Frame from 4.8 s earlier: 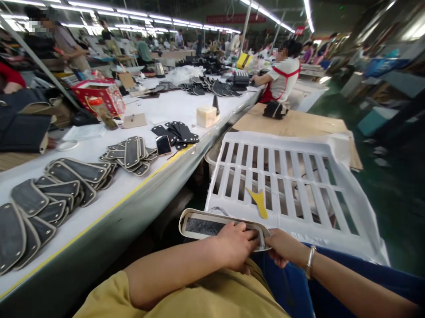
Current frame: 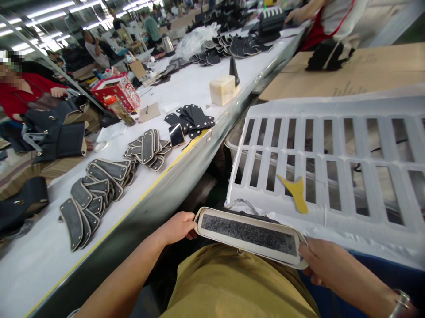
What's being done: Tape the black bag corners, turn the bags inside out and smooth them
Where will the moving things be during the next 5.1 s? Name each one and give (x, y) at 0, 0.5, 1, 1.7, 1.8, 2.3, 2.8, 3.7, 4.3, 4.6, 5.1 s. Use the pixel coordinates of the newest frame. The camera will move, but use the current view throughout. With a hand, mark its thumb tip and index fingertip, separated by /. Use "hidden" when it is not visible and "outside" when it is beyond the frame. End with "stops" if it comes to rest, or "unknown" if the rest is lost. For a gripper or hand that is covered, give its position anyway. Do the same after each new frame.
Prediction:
black bag with beige trim: (248, 236) (249, 236) (249, 235) (249, 237) (250, 237) (250, 236) (242, 234) (235, 233) (237, 234) stops
left hand: (197, 226)/(200, 231) (202, 222)/(196, 232) (204, 216)/(200, 229) (197, 217)/(200, 219) (198, 219)/(198, 218) (202, 218)/(199, 217) (204, 217)/(199, 219) (203, 219)/(196, 219) stops

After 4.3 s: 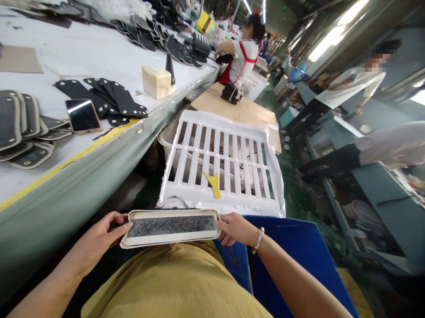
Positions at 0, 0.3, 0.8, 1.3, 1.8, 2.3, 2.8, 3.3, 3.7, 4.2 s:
left hand: (132, 223)/(123, 225) (133, 223)/(124, 225) (133, 224)/(124, 226) (134, 221)/(123, 225) (135, 222)/(124, 226) (135, 222)/(124, 225) (136, 219)/(126, 222) (130, 226)/(119, 225) (133, 222)/(124, 221) (144, 218)/(150, 213)

